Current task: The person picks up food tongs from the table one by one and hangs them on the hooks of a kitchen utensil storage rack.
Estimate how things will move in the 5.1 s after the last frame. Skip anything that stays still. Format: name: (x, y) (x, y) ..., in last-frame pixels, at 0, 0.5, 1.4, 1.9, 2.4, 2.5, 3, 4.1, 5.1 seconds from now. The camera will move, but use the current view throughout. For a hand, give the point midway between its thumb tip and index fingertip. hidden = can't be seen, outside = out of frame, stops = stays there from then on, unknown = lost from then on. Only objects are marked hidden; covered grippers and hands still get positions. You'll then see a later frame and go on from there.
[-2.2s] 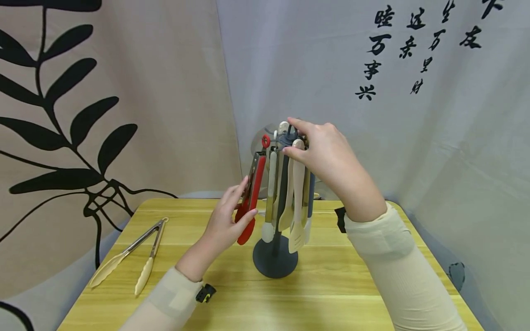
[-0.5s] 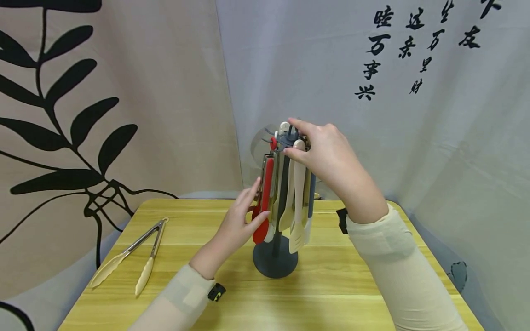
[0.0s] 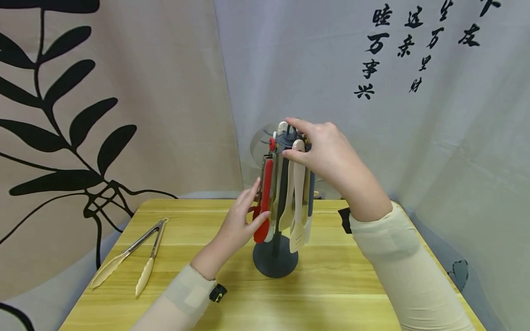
left hand: (260, 197) (259, 196) (261, 195) (263, 194) (261, 197) (260, 198) (245, 200) (199, 209) (163, 222)
right hand: (278, 137) (286, 135) stops

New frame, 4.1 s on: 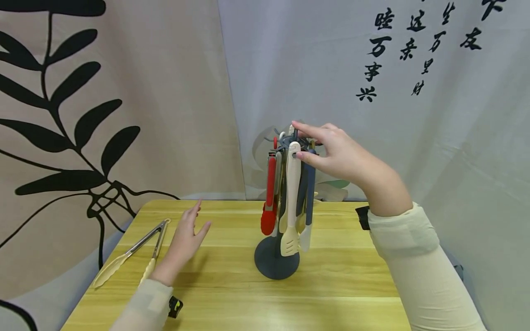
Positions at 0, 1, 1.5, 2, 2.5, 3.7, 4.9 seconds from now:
cream and steel tongs: (144, 253) (144, 253) (144, 253) (144, 253) (148, 248) (150, 242) (175, 216)
left hand: (201, 210) (166, 222) (157, 233) (149, 241) (144, 249) (146, 246) (169, 222)

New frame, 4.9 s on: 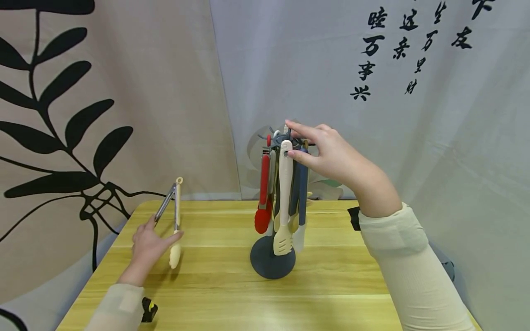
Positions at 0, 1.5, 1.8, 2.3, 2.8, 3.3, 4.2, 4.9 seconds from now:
cream and steel tongs: (168, 218) (200, 199) (209, 197) (217, 193) (223, 192) (228, 192) (239, 191) (248, 192)
left hand: (164, 223) (196, 206) (204, 203) (215, 201) (221, 200) (227, 201) (237, 200) (245, 202)

